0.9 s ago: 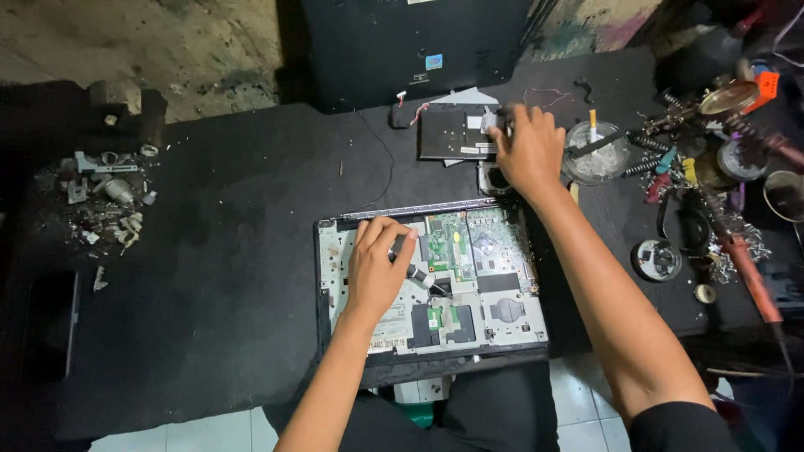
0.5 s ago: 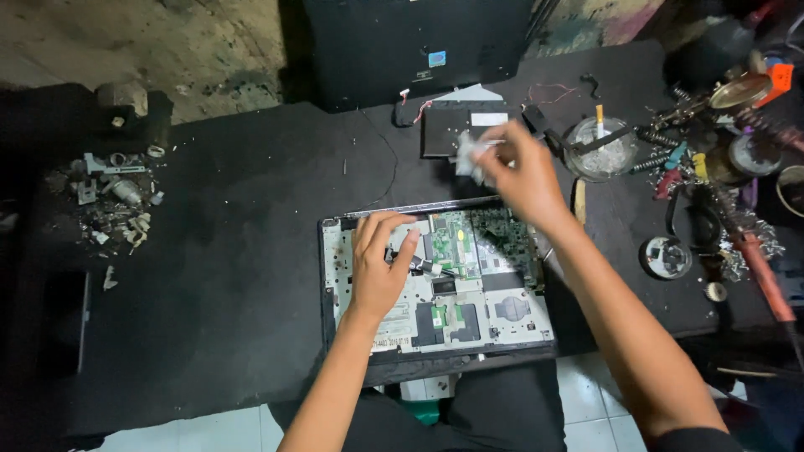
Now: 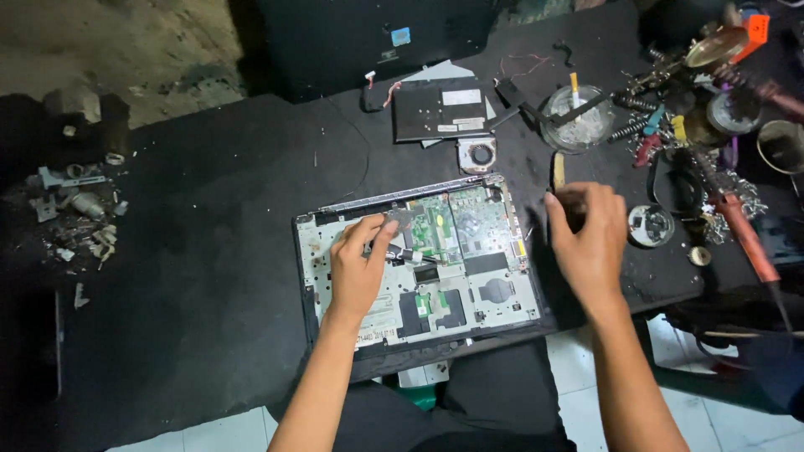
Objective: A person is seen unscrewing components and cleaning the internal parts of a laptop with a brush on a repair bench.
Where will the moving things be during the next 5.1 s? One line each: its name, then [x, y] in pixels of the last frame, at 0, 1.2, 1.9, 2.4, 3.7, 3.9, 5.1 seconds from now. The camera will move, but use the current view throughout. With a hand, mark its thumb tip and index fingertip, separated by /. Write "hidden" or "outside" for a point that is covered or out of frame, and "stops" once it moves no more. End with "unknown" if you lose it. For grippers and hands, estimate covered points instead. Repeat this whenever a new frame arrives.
wooden-handled paintbrush: [559, 186] [494, 222] [497, 221] [492, 229] [517, 223] [520, 228] [570, 193]
laptop heatsink with heat pipe: [401, 249] [424, 233] [426, 228] [428, 230] [432, 216] [430, 227] [431, 236]
left hand: [390, 225]/[391, 228] [435, 223]/[441, 187] [428, 220]/[436, 185] [430, 227]/[441, 187] [433, 216]/[438, 184] [433, 216]/[438, 198] [436, 220]/[443, 212]
right hand: [548, 200]/[561, 195] [478, 222]/[476, 210] [486, 221]/[487, 204] [481, 228]/[479, 216] [511, 219]/[507, 212] [528, 223]/[506, 228] [536, 231]/[536, 228]

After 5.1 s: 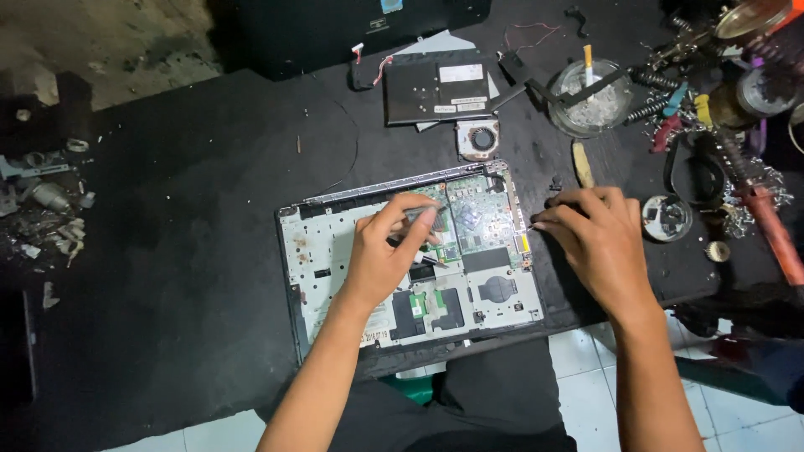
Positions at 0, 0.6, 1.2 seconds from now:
thin white cotton swab: [534, 226] [498, 222] [457, 218]
left hand: [431, 216]/[439, 207] [418, 211]/[432, 192] [419, 206]/[437, 190]
right hand: [541, 225]/[541, 222] [509, 221]/[504, 217] [464, 219]/[473, 216]

